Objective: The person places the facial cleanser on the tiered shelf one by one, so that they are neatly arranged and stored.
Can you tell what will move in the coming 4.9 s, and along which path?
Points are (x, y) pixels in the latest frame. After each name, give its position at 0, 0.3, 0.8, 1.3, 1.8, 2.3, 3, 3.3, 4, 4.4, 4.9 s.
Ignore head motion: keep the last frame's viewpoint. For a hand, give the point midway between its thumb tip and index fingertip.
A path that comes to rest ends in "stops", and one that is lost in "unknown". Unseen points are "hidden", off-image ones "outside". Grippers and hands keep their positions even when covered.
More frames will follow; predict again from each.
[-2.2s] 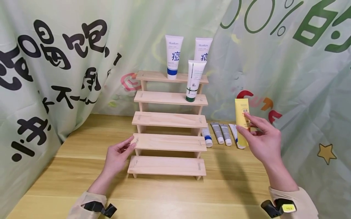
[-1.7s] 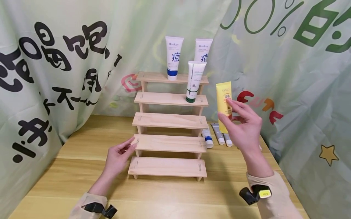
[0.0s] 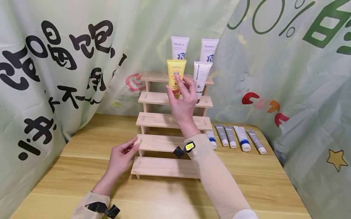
right hand: (176, 80) (176, 80) (175, 82) (175, 83) (176, 84) (181, 90) (205, 111) (222, 116) (249, 127) (248, 133) (246, 134)

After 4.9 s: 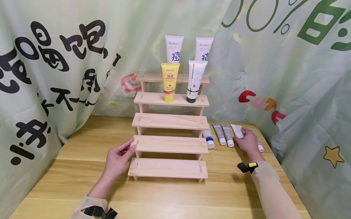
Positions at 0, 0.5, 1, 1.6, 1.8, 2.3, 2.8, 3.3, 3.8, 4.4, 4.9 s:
white tube with blue band: (239, 134) (239, 133) (246, 126) (246, 116) (242, 113) (229, 106) (210, 102) (195, 103) (194, 105) stops
right hand: (244, 133) (243, 133) (249, 126) (249, 116) (245, 112) (231, 107) (211, 103) (196, 105) (196, 106) (196, 108) (197, 109)

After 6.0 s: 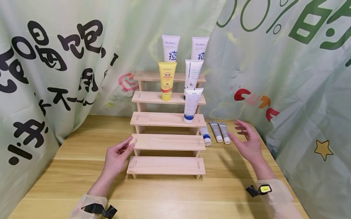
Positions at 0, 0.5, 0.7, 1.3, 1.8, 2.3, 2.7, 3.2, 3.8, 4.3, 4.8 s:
small gray tube: (248, 136) (248, 136) (248, 136) (248, 134) (247, 135) (250, 131) (254, 123) (252, 118) (242, 119) (231, 123) (228, 121)
right hand: (237, 128) (251, 131) (254, 132) (255, 136) (255, 136) (256, 133) (260, 126) (257, 121) (246, 121) (234, 125) (231, 123)

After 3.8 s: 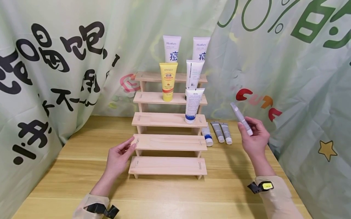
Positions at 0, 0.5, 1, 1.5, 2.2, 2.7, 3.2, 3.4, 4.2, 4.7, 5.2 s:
small gray tube: (241, 119) (229, 122) (227, 120) (219, 118) (191, 117) (172, 109) (169, 106) stops
right hand: (248, 122) (235, 125) (233, 123) (225, 122) (195, 122) (176, 112) (172, 105) (171, 105) (172, 107) (172, 110) (180, 123)

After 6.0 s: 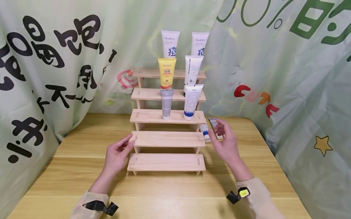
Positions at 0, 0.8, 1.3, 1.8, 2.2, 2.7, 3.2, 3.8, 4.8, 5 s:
small gray tube: hidden (224, 127) (224, 127) (229, 123) (228, 120) (227, 120) (224, 120) (215, 120) (194, 123) (192, 126)
right hand: (217, 126) (230, 127) (229, 127) (234, 124) (235, 122) (232, 124) (227, 123) (218, 124) (197, 127) (195, 128)

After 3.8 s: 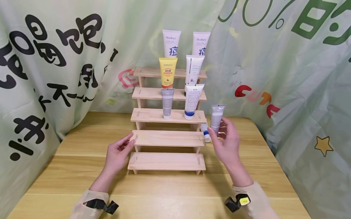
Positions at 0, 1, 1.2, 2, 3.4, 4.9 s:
small gray tube: (216, 120) (195, 123) (193, 126) stops
small gray tube: (216, 128) (216, 128) (216, 128) (216, 128) (216, 127) (224, 120)
right hand: (218, 124) (197, 126) (195, 128) (196, 129) (222, 125) (229, 121)

